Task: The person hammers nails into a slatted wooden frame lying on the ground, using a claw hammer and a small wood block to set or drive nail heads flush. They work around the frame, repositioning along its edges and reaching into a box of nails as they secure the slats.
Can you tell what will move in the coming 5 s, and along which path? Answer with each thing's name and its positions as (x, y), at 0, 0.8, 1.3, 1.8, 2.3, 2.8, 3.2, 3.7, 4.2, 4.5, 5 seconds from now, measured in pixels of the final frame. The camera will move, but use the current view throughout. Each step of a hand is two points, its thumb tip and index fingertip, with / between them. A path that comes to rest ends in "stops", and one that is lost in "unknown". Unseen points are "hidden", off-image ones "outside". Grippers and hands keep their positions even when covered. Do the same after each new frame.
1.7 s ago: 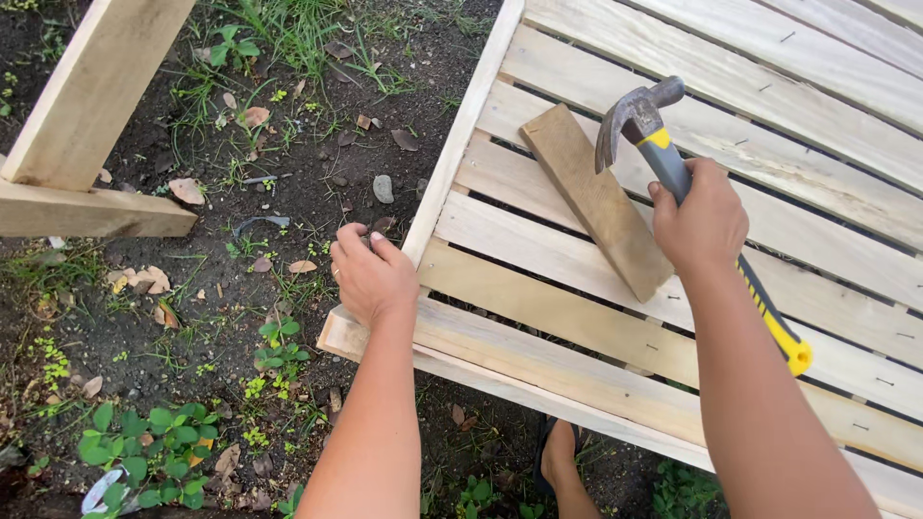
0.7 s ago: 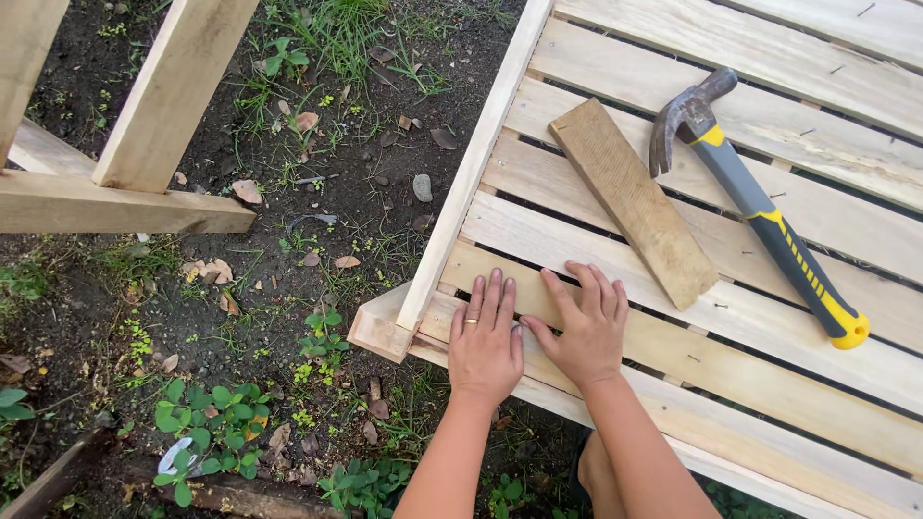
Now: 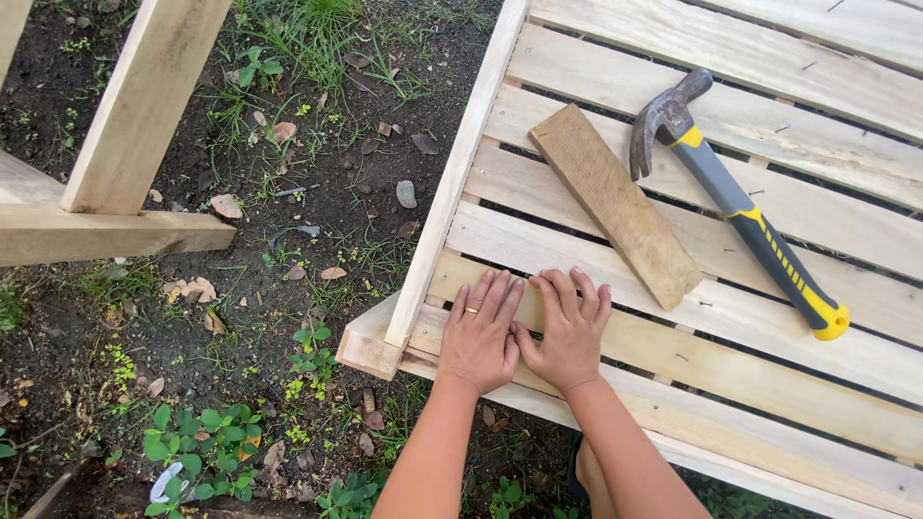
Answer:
claw hammer with yellow, grey and black handle: (730, 196) (730, 196) (730, 196) (730, 196) (730, 196) (730, 196) (703, 180) (706, 262) (536, 400) (487, 402) (469, 403)
left hand: (510, 334)/(517, 279) (508, 336)/(507, 277) (506, 336)/(504, 275) (505, 331)/(497, 279) (476, 341)/(468, 310) (475, 336)/(469, 304) (500, 377)/(481, 336) (493, 366)/(472, 324) (416, 353)/(389, 314) (410, 310)/(404, 289) (418, 313)/(420, 296)
right hand: (516, 325)/(534, 283) (513, 325)/(532, 285) (512, 326)/(530, 286) (511, 323)/(529, 281) (508, 317)/(526, 276) (562, 306)/(562, 275) (710, 238)/(741, 186) (671, 321)/(675, 325) (515, 402)/(519, 394) (479, 391)/(474, 411) (467, 395)/(472, 389)

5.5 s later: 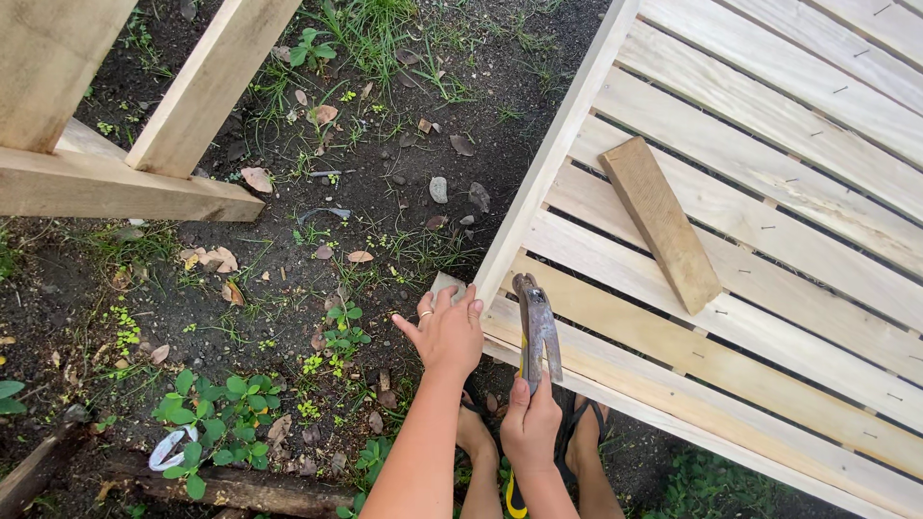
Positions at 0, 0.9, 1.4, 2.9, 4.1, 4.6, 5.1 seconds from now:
claw hammer with yellow, grey and black handle: (529, 378) (532, 363) (564, 354) (535, 360) (639, 337) (721, 354) (618, 434)
left hand: (474, 304)/(473, 290) (476, 304)/(473, 289) (477, 302)/(476, 286) (471, 312)/(462, 288) (565, 267)/(550, 229) (534, 216)/(546, 160) (518, 225)/(562, 178)
right hand: (520, 378)/(521, 371) (532, 351)/(530, 366) (559, 352)/(544, 363) (526, 330)/(523, 356) (592, 330)/(597, 328) (668, 305)/(666, 306) (584, 382)/(581, 382)

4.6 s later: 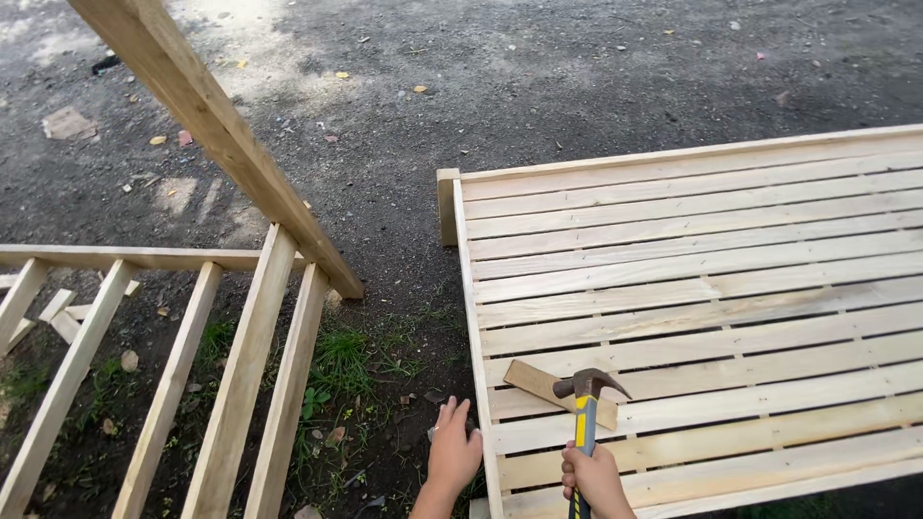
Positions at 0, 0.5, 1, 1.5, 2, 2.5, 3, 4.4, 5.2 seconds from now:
claw hammer with yellow, grey and black handle: (584, 447) (557, 517) outside outside outside (540, 426) (538, 337) (539, 170) (752, 95)
small brown wood block: (560, 394) (560, 394) (560, 394) (568, 437) (549, 442) (514, 287) (514, 212) (563, 128) (764, 108)
left hand: (475, 432)/(465, 400) (466, 447)/(472, 412) (480, 407)/(494, 387) (515, 446)/(535, 417) (502, 450)/(517, 421) (491, 313)/(484, 293) (505, 225)/(489, 218) (561, 121)/(543, 141) (780, 92)/(744, 114)
right hand: (556, 436)/(559, 436) (538, 505)/(540, 506) (575, 513)/outside outside (510, 513)/(513, 517) (546, 408)/(545, 411) (555, 320)/(554, 321) (563, 163)/(559, 166) (797, 89)/(769, 97)

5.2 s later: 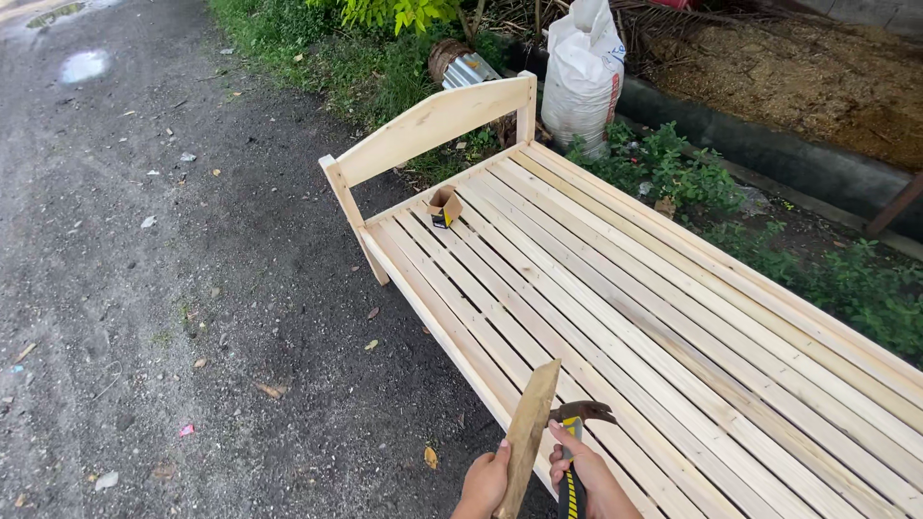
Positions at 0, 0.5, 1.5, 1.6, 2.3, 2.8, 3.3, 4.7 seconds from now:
claw hammer with yellow, grey and black handle: (571, 464) (495, 344) (459, 268) (463, 269) (492, 290) (480, 309) (513, 313) (464, 342)
small brown wood block: (526, 438) (484, 321) (457, 259) (457, 261) (489, 281) (479, 299) (530, 297) (522, 290)
yellow and black cardboard box of nails: (444, 208) (444, 208) (444, 208) (444, 208) (485, 222) (535, 226) stops
left hand: (513, 427)/(511, 457) (475, 324)/(466, 341) (449, 253)/(451, 262) (449, 254)/(449, 261) (477, 230)/(473, 239) (522, 237)/(526, 240) (407, 296)/(415, 295) (503, 310)/(511, 286)
right hand: (547, 413)/(555, 441) (473, 315)/(480, 323) (448, 253)/(447, 270) (449, 254)/(452, 272) (481, 272)/(489, 290) (470, 293)/(479, 310) (509, 303)/(516, 311) (468, 333)/(473, 339)

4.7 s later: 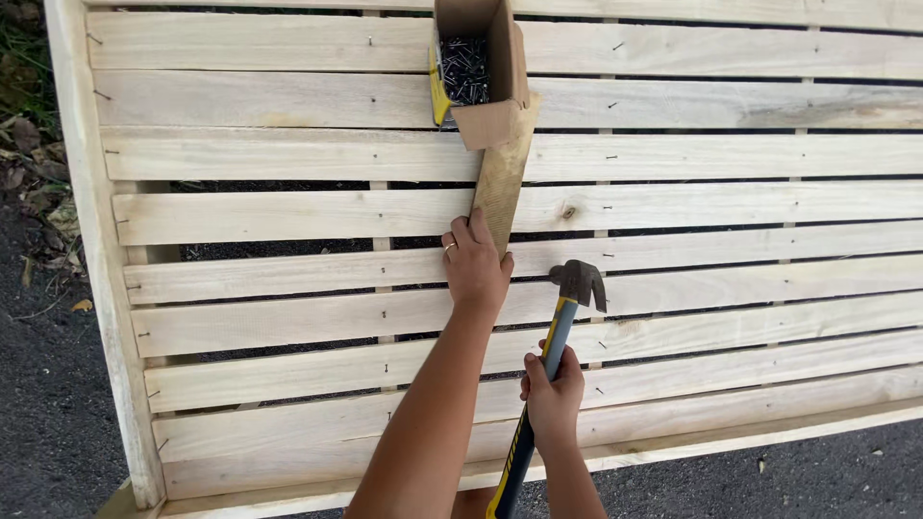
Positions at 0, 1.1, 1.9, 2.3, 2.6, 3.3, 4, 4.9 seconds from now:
claw hammer with yellow, grey and black handle: (547, 375) (423, 422) (383, 493) outside outside (427, 514) outside (420, 464)
small brown wood block: (500, 187) (313, 459) (275, 470) (266, 462) (282, 455) (275, 491) (259, 455) (292, 424)
left hand: (516, 257)/(476, 201) (354, 488)/(297, 485) (275, 448)/(289, 447) (239, 434)/(259, 424) (255, 433)/(270, 430) (251, 457)/(279, 448) (237, 419)/(254, 413) (245, 392)/(266, 403)
right hand: (528, 354)/(537, 346) (402, 400)/(420, 380) (360, 494)/(363, 468) outside outside outside/(431, 487) outside (397, 489)/(402, 463)

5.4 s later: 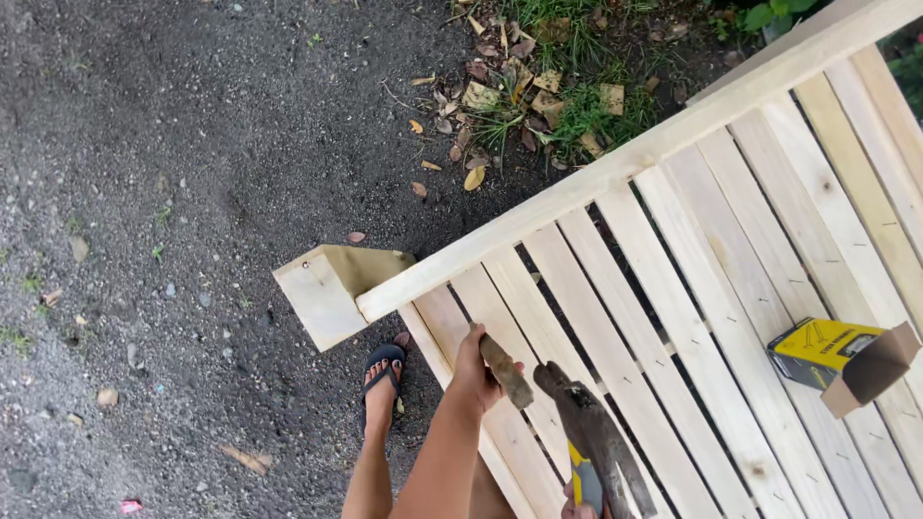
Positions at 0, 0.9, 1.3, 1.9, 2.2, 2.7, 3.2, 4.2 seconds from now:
claw hammer with yellow, grey and black handle: (591, 469) (640, 448) (588, 457) (499, 447) (508, 446) (565, 442) (581, 495) (531, 331)
small brown wood block: (505, 371) (490, 347) (460, 353) (436, 360) (440, 372) (484, 383) (493, 364) (508, 361)
left hand: (479, 315)/(499, 340) (472, 301)/(501, 317) (459, 315)/(479, 324) (449, 324)/(488, 359) (446, 333)/(485, 357) (467, 333)/(487, 343) (469, 318)/(490, 329) (474, 319)/(502, 317)
right hand: (569, 465)/(570, 455) (628, 459)/(618, 464) (571, 434)/(574, 428) (496, 429)/(501, 423) (505, 428)/(509, 423) (554, 410)/(550, 430) (595, 493)/(588, 495) (518, 314)/(521, 333)

